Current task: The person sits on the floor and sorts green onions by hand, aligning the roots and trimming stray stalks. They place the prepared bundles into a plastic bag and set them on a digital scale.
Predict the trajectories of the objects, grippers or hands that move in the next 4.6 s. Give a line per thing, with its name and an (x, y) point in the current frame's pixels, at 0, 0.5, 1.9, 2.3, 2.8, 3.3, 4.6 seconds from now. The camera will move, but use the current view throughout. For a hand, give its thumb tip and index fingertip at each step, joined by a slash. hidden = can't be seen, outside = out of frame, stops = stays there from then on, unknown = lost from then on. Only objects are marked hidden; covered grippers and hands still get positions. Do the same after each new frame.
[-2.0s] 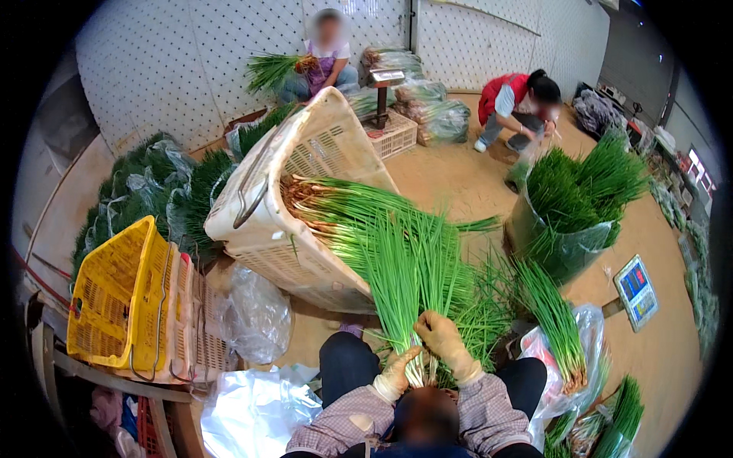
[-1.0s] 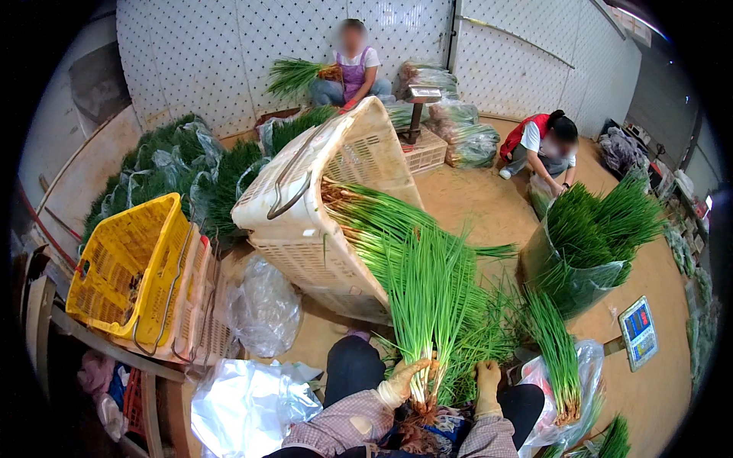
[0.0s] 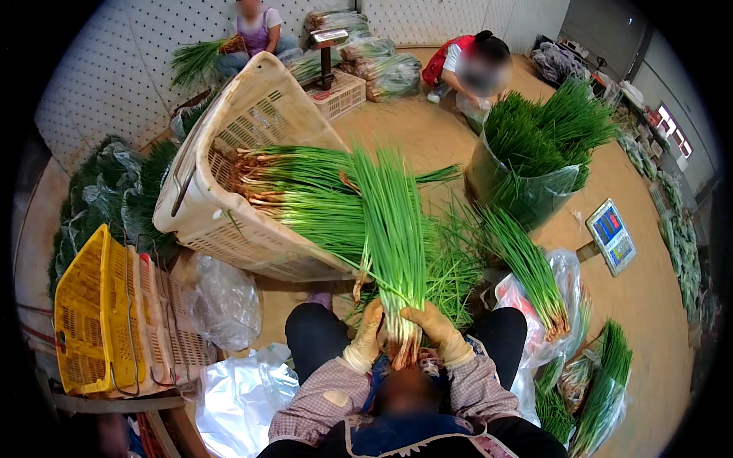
large bunch of green onions: (396, 252) (376, 263) (371, 259) (376, 241) (378, 241) (374, 260) (363, 259)
left hand: (382, 308)/(392, 300) (388, 310)/(404, 304) (380, 310)/(393, 320) (389, 302)/(400, 306) (398, 307)/(411, 312) (379, 313)/(401, 311) (388, 306)/(398, 307)
right hand: (403, 310)/(396, 305) (415, 292)/(405, 301) (405, 287)/(414, 278) (382, 242)/(381, 208) (306, 327)/(284, 312) (415, 287)/(415, 281) (415, 268)/(407, 271)

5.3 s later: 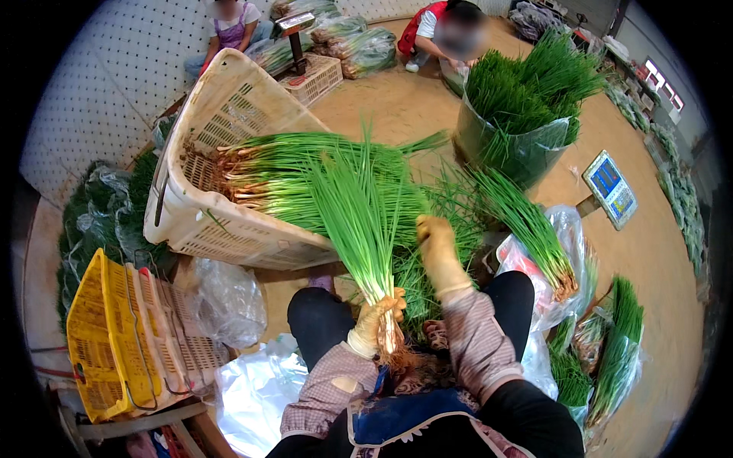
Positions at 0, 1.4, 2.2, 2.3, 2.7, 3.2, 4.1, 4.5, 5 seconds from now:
left hand: (391, 295)/(399, 290) (388, 293)/(394, 294) (391, 292)/(394, 291) (391, 292)/(395, 288) (390, 290)/(398, 287) (397, 292)/(407, 287) (390, 282)/(393, 276) (387, 283)/(390, 276) (384, 291)/(394, 289)
right hand: (423, 222)/(420, 224) (368, 261)/(378, 242) (381, 255)/(386, 258) (381, 255)/(387, 258) (386, 273)/(388, 270) (422, 233)/(428, 232) (394, 271)/(394, 259) (392, 274)/(398, 254) (396, 273)/(404, 261)

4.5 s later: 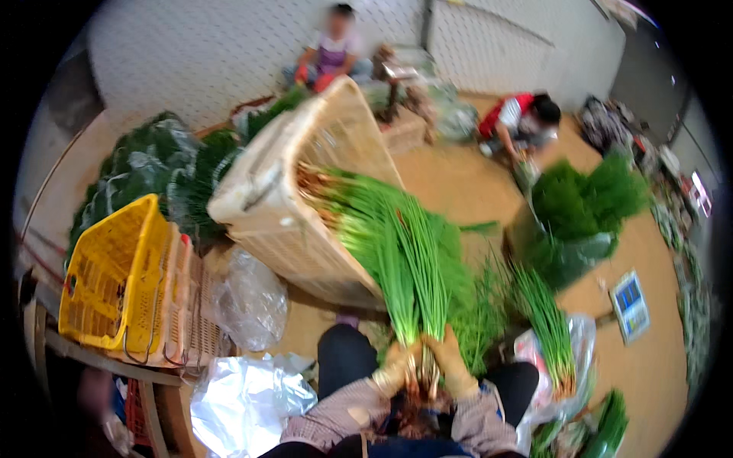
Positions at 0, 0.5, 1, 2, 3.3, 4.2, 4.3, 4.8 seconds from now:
right hand: (424, 336)/(433, 320) (427, 336)/(434, 328) (421, 337)/(432, 318) (398, 344)/(422, 317) (441, 315)/(430, 314) (446, 375)/(446, 372) (441, 369)/(442, 367) (429, 329)/(429, 325)

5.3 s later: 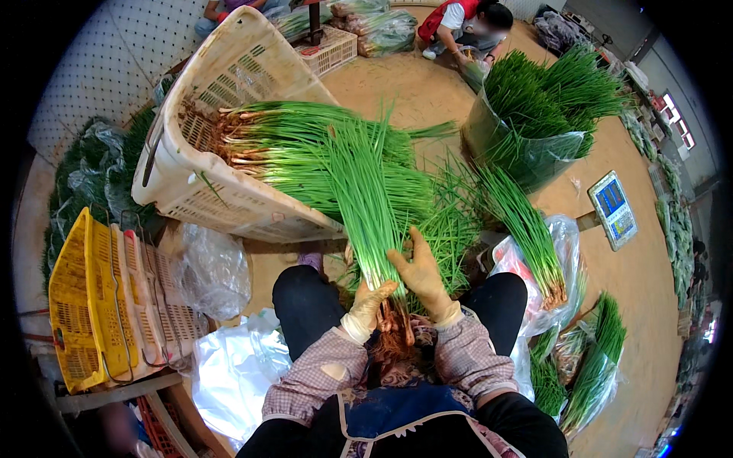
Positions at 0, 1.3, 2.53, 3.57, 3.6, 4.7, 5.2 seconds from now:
left hand: (391, 285)/(382, 266) (388, 286)/(402, 288) (387, 286)/(403, 269) (372, 276)/(393, 275) (371, 276)/(393, 274) (376, 277)/(396, 285) (377, 275)/(397, 275)
right hand: (392, 254)/(411, 229) (399, 256)/(404, 254) (422, 221)/(416, 218) (394, 250)/(416, 222) (393, 250)/(412, 221) (374, 224)/(380, 227) (409, 227)/(407, 226)

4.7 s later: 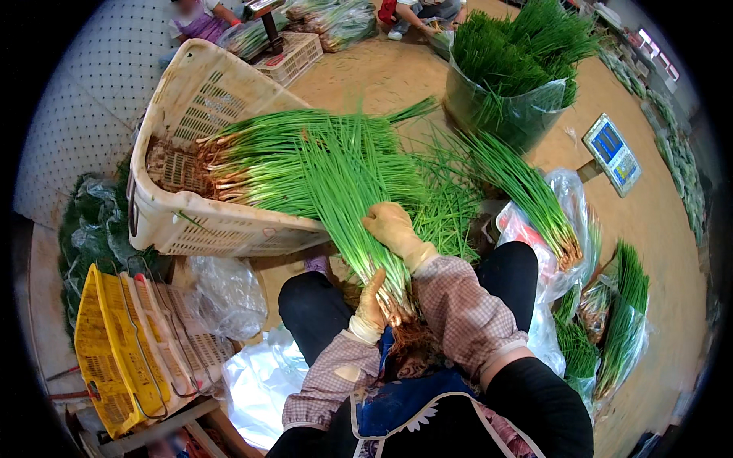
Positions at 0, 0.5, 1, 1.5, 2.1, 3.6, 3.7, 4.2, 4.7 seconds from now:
large bunch of green onions: (355, 223) (356, 226) (359, 225) (355, 222) (361, 226) (382, 204) (399, 207) (447, 194) (449, 175)
left hand: (377, 271)/(400, 275) (376, 270)/(396, 267) (374, 269)/(392, 264) (377, 272)/(391, 264) (384, 274)/(388, 270) (412, 288)/(390, 257) (414, 292)/(392, 251) (393, 260)/(397, 250) (386, 90)/(379, 89)
right hand: (365, 219)/(372, 220) (398, 216)/(397, 215) (395, 205)/(395, 209) (435, 182)/(433, 184) (386, 248)/(395, 247) (386, 263)/(386, 237) (395, 251)/(391, 240) (446, 234)/(432, 223) (462, 242)/(443, 218)

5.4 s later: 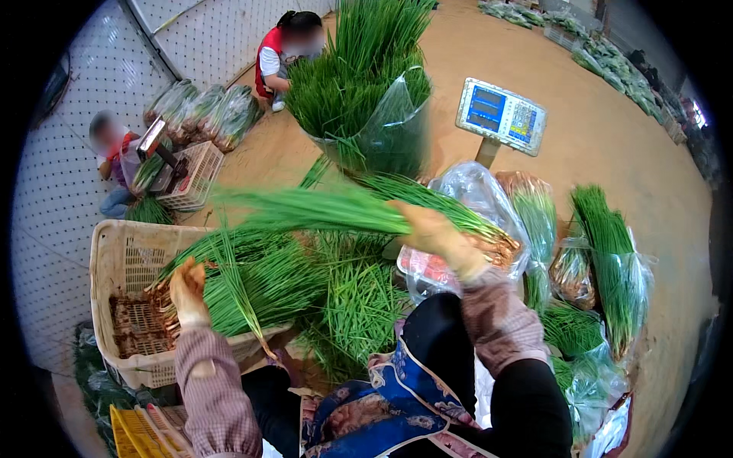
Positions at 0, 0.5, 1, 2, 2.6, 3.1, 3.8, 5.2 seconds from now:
large bunch of green onions: (357, 213) (426, 213) (426, 230) stops
small bunch of green onions: (239, 292) (228, 299) (267, 312) (299, 327) (301, 326) (299, 333) (297, 329) (304, 320)
left hand: (181, 266)/(192, 261) (268, 331)/(251, 329) (286, 341)/(292, 335) (315, 366)/(318, 366) (324, 370)/(316, 367) (327, 372)/(321, 370) (320, 364)/(325, 358) (311, 354)/(325, 351)
right hand: (405, 235)/(393, 204) (455, 250)/(467, 212) (331, 328)/(329, 305) (311, 357)/(319, 349) (306, 355)/(314, 349) (308, 354)/(317, 350) (302, 351)/(309, 347) (320, 327)/(321, 334)

